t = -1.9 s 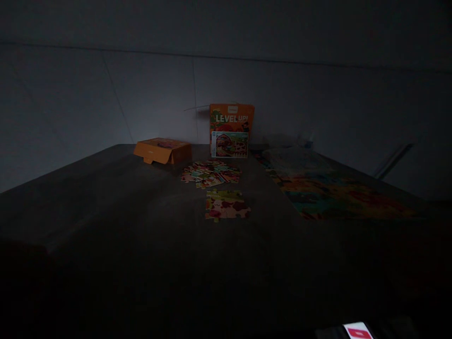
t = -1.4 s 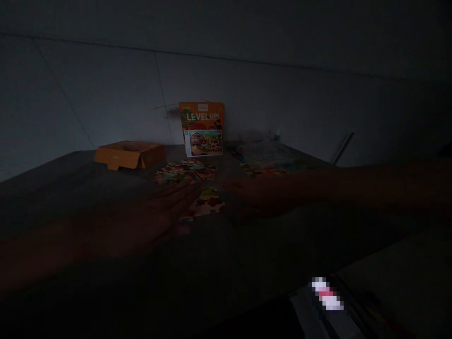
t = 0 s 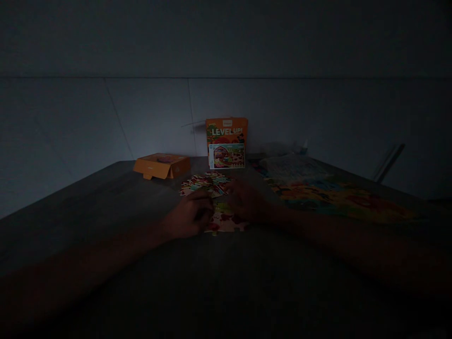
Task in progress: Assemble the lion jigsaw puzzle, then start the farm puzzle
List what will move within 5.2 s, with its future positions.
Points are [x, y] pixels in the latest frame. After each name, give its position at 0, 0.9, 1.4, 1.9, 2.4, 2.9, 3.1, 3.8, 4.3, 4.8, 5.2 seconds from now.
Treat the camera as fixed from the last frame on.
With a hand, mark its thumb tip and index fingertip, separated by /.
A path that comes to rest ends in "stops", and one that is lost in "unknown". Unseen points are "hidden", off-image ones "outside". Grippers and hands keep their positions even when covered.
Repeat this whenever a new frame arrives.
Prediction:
green and white puzzle piece: hidden hidden hidden hidden hidden hidden hidden [202, 177] [209, 182] [210, 180] [211, 184]
left hand: [210, 212]/[212, 218] [203, 189]/[207, 178] [204, 182]/[203, 181] [203, 184]/[201, 179] [206, 187]/[204, 184] [204, 186]/[201, 184] [204, 183]/[202, 185] [202, 180]/[197, 184] [206, 185]/[203, 190] [204, 185]/[210, 170] [206, 190]/[206, 180]
right hand: [230, 203]/[223, 197] [216, 189]/[215, 181] [215, 187]/[211, 183] [218, 186]/[213, 173] [217, 177]/[217, 179] [219, 178]/[225, 179] [213, 187]/[215, 177] [216, 189]/[218, 185] [213, 189]/[215, 189] [216, 177]/[218, 181] [216, 178]/[219, 183]

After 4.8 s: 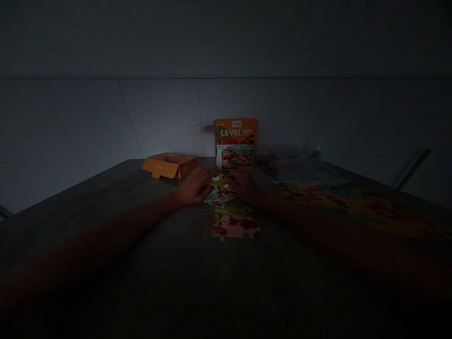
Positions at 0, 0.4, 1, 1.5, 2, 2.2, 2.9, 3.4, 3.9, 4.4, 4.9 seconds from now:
assembled cow puzzle section: [235, 222] [235, 222] [235, 222] [235, 222] [235, 222] [235, 222] [235, 222] [235, 222] [235, 221] [225, 235] [220, 239]
green and white puzzle piece: [218, 181] [219, 185] [219, 185] [219, 185] [220, 184] [221, 184] [220, 186] [219, 186] [223, 191] [228, 196] [229, 200]
left hand: [212, 186]/[219, 172] [214, 192]/[214, 181] [214, 192]/[213, 182] [214, 192]/[212, 183] [214, 192]/[211, 183] [214, 193]/[211, 184] [217, 194]/[214, 182] [217, 195]/[216, 182] [220, 228]/[230, 211] [208, 244]/[221, 233] [200, 231]/[215, 227]
right hand: [225, 179]/[226, 182] [224, 179]/[227, 184] [226, 179]/[228, 185] [226, 182]/[227, 185] [225, 188]/[221, 178] [222, 193]/[220, 178] [219, 195]/[218, 181] [223, 189]/[221, 184] [229, 183]/[233, 189] [229, 188]/[232, 192] [229, 193]/[239, 197]

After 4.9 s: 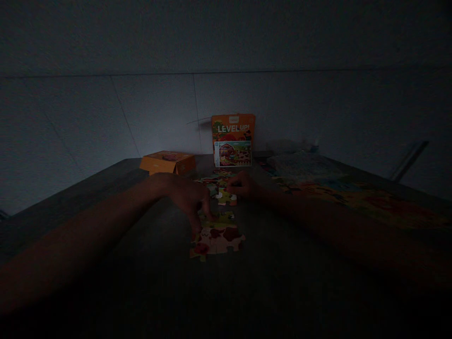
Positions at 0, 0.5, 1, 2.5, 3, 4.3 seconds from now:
assembled cow puzzle section: [218, 235] [222, 235] [225, 234] [232, 234] stops
green and white puzzle piece: [227, 197] [217, 202] [214, 207] [215, 205] stops
left hand: [197, 228]/[212, 224] [195, 229]/[187, 219] [205, 221]/[194, 209] [208, 216]/[187, 215] [196, 209]/[178, 205] [208, 200]/[207, 198]
right hand: [226, 190]/[236, 194] [216, 195]/[221, 199] [214, 198]/[216, 202] [214, 201]/[219, 205] [214, 202]/[211, 200] [219, 198]/[217, 198]

